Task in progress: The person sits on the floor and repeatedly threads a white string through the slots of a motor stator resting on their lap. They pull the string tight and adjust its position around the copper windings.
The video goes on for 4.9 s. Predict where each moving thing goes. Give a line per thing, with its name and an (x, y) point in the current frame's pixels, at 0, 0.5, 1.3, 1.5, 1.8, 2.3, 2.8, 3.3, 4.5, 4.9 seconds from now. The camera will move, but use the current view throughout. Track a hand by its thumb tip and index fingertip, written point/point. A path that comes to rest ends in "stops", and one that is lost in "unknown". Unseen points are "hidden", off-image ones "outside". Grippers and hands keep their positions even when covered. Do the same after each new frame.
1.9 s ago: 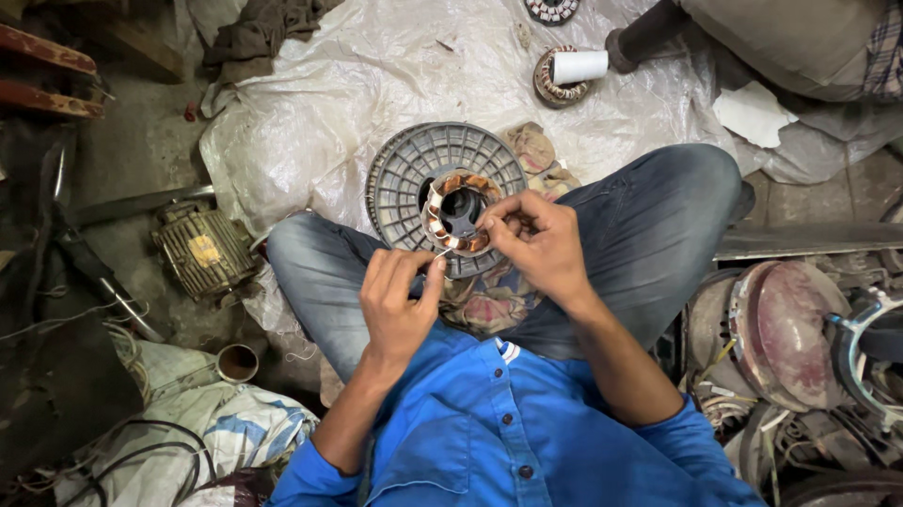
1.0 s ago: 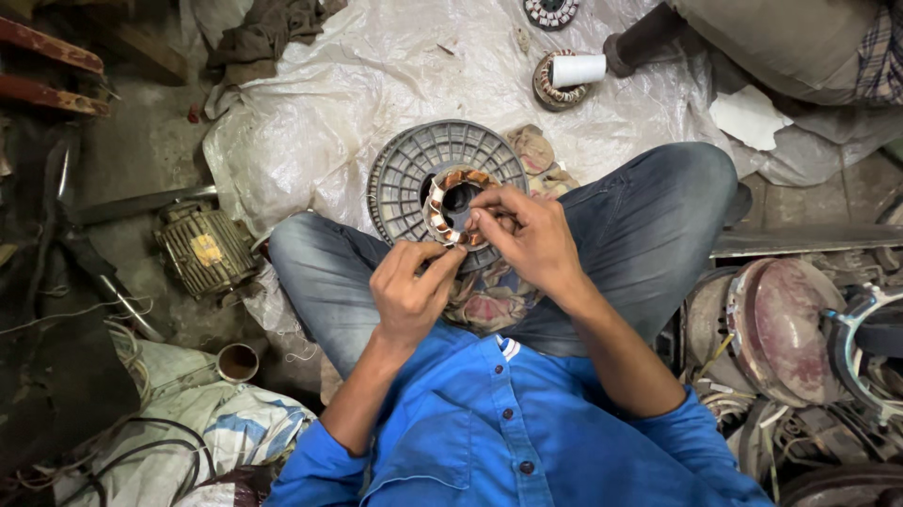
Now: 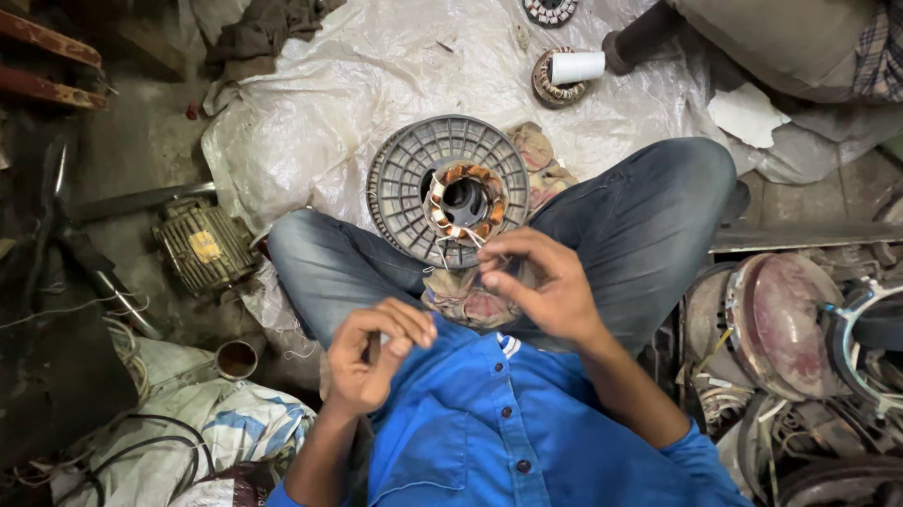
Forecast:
white string: (459, 248) (403, 357) (449, 307) (421, 293) (458, 310) (462, 285) (447, 288) (450, 287) (547, 258) (613, 249)
left hand: (407, 341)/(398, 337) (184, 480)/(188, 491) (463, 348)/(472, 351) (427, 333)/(441, 343) (463, 376)/(445, 372) (444, 362)/(434, 317) (456, 246)/(457, 229) (466, 262)/(454, 227) (463, 312)/(461, 299) (461, 320)/(459, 307)
right hand: (488, 281)/(488, 253) (450, 315)/(428, 300) (448, 500)/outside (473, 439)/(459, 435) (471, 268)/(457, 266) (463, 271)/(453, 264) (456, 317)/(449, 309) (460, 335)/(455, 325) (675, 209)/(672, 193) (872, 152)/(853, 144)

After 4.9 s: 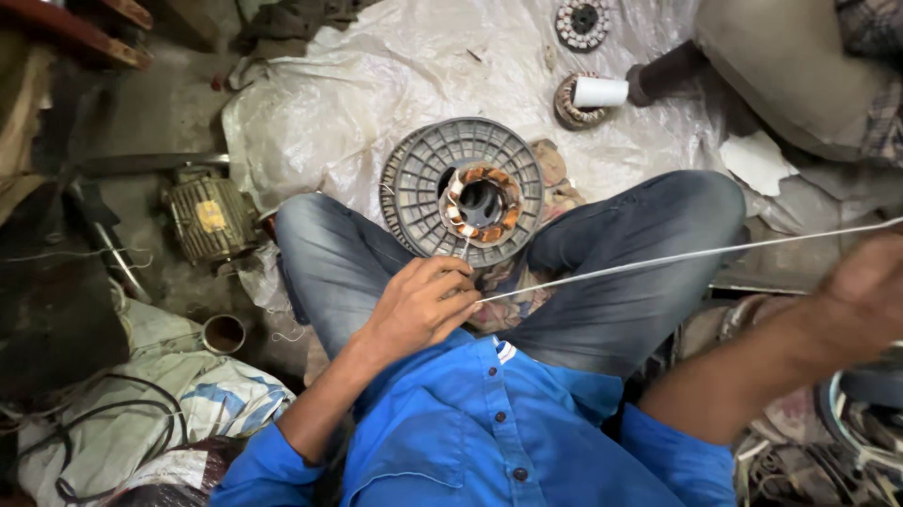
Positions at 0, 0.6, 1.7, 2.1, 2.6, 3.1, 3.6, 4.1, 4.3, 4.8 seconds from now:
white string: (635, 265) (477, 262) (496, 260) (515, 231) (500, 222) (492, 224) (524, 266) (503, 291) (525, 287) (586, 248)
left hand: (477, 312)/(476, 299) (490, 286)/(491, 271) (487, 266)/(481, 260) (484, 250)/(471, 205) (477, 253)/(476, 216) (494, 248)/(500, 231) (490, 267)/(493, 255) (511, 335)/(517, 325) (499, 347)/(508, 350) (466, 288)/(468, 276)
right hand: (894, 211)/(877, 201) (509, 273)/(505, 259) (544, 249)/(552, 244) (540, 219)/(548, 218) (529, 221)/(533, 222) (507, 226)/(510, 211) (539, 244)/(549, 235) (504, 358)/(501, 330) (530, 299)/(514, 276) (776, 290)/(736, 271)

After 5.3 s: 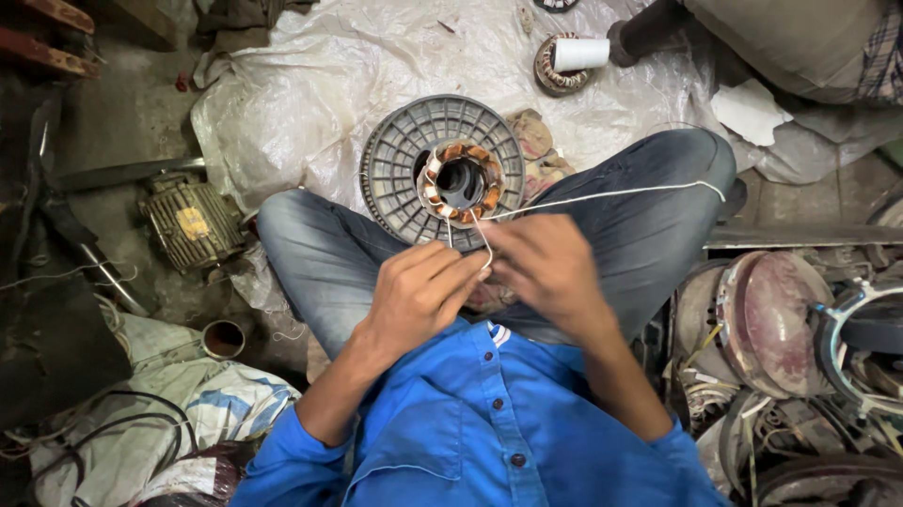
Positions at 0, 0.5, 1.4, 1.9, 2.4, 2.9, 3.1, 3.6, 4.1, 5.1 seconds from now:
white string: (564, 204) (573, 206) (521, 186) (508, 332) (474, 234) (495, 235) (474, 216) (491, 219) (466, 242) (622, 240)
left hand: (478, 274)/(479, 256) (482, 273)/(480, 255) (455, 231)/(462, 208) (457, 227)/(461, 203) (464, 229)/(459, 205) (475, 230)/(460, 208) (478, 230)/(462, 208) (476, 226)/(461, 210) (462, 213)/(458, 205) (475, 247)/(471, 243)
right hand: (502, 262)/(498, 223) (466, 246)/(465, 223) (495, 193)/(509, 165) (593, 453)/(567, 420) (474, 253)/(478, 240) (521, 225)/(509, 241) (467, 167)/(471, 188) (437, 136)/(445, 162) (475, 279)/(487, 268) outside/(901, 197)

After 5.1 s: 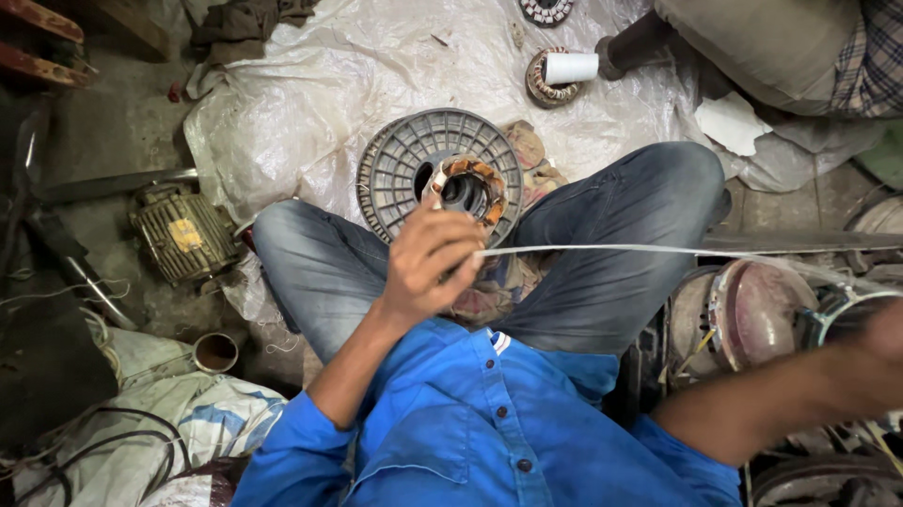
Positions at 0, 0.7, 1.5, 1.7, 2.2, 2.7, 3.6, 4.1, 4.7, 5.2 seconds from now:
white string: (621, 248) (480, 250) (507, 246) (509, 245) (509, 233) (496, 231) (459, 284) (443, 287) (474, 245) (479, 217)
left hand: (481, 255)/(477, 252) (482, 273)/(481, 265) (469, 247)/(458, 209) (467, 247)/(458, 213) (463, 248)/(458, 219) (463, 248)/(457, 218) (478, 270)/(478, 251) (478, 328)/(487, 325) (460, 267)/(474, 258) (447, 218)/(447, 193)
right hand: (883, 214)/(880, 206) (506, 258)/(512, 244) (531, 215)/(542, 212) (531, 213)/(540, 210) (529, 214)/(541, 211) (505, 213)/(510, 206) (465, 344)/(442, 323) (507, 306)/(489, 288) (502, 266)/(503, 237) (485, 259)/(487, 246)

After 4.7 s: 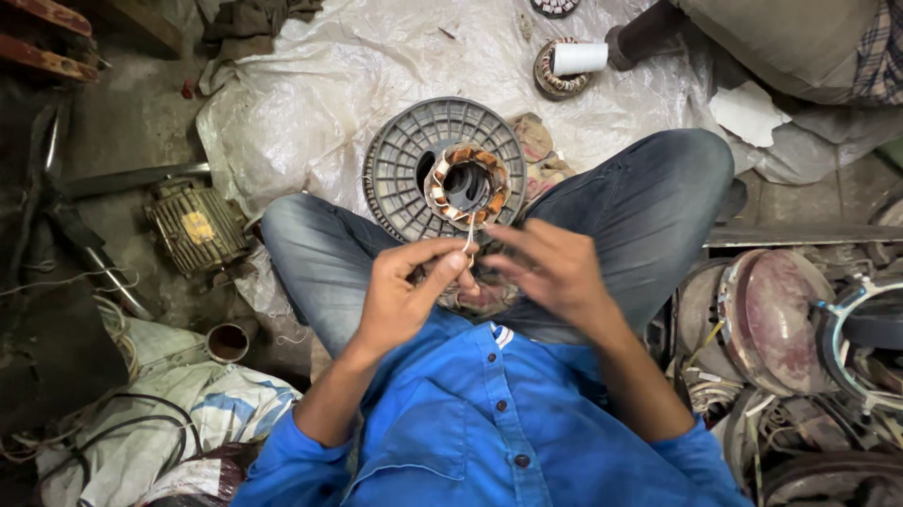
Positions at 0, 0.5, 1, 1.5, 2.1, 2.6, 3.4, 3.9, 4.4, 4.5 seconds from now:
white string: (470, 237) (475, 209) (460, 176) (514, 219) (527, 230) (464, 255) (467, 279) (558, 255) (627, 248) (575, 253)
left hand: (456, 260)/(471, 250) (441, 210)/(439, 185) (462, 230)/(463, 212) (476, 236)/(466, 213) (475, 237)/(468, 213) (455, 233)/(461, 205) (462, 272)/(477, 255) (489, 294)/(493, 280) (486, 298)/(490, 281) (479, 287)/(478, 266)
right hand: (500, 258)/(500, 228) (483, 251)/(483, 238) (471, 200)/(475, 188) (554, 192)/(559, 172) (531, 248)/(553, 196) (463, 297)/(467, 288) (474, 314)/(483, 297) (659, 219)/(654, 210) (902, 161)/outside (656, 193)/(646, 200)

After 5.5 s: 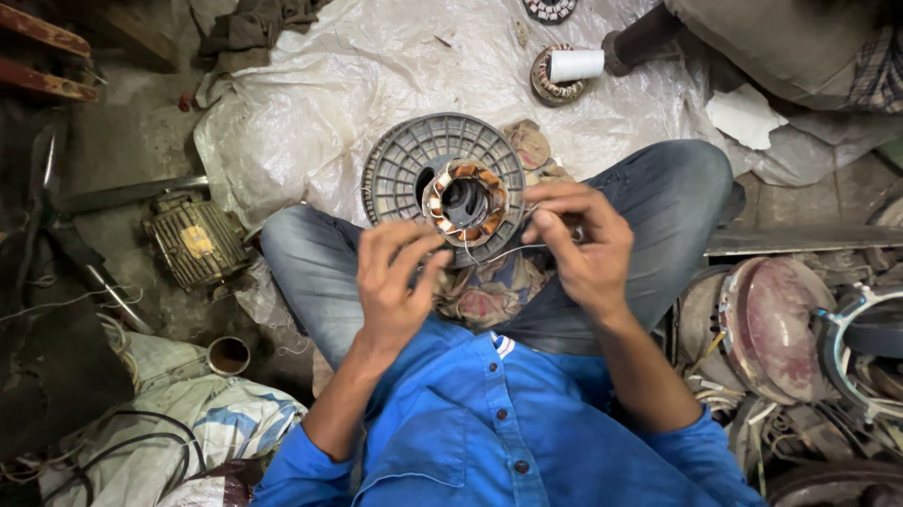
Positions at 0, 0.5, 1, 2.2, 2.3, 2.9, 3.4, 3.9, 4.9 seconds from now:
white string: (501, 253) (477, 253) (478, 247) (453, 299) (455, 306) (448, 286) (461, 246) (471, 221) (606, 272)
left hand: (449, 257)/(438, 236) (459, 252)/(455, 220) (458, 253)/(458, 225) (499, 321)/(505, 294) (504, 326)/(510, 300) (458, 316)/(478, 314) (449, 267)/(472, 263) (447, 245)/(455, 214) (465, 232)/(434, 178)
right hand: (542, 218)/(547, 214) (523, 209)/(526, 206) (504, 217)/(505, 211) (460, 378)/(455, 361) (455, 397)/(446, 376) (506, 288)/(493, 276) (475, 265)/(466, 250) (469, 262)/(468, 249) (703, 277)/(732, 252)

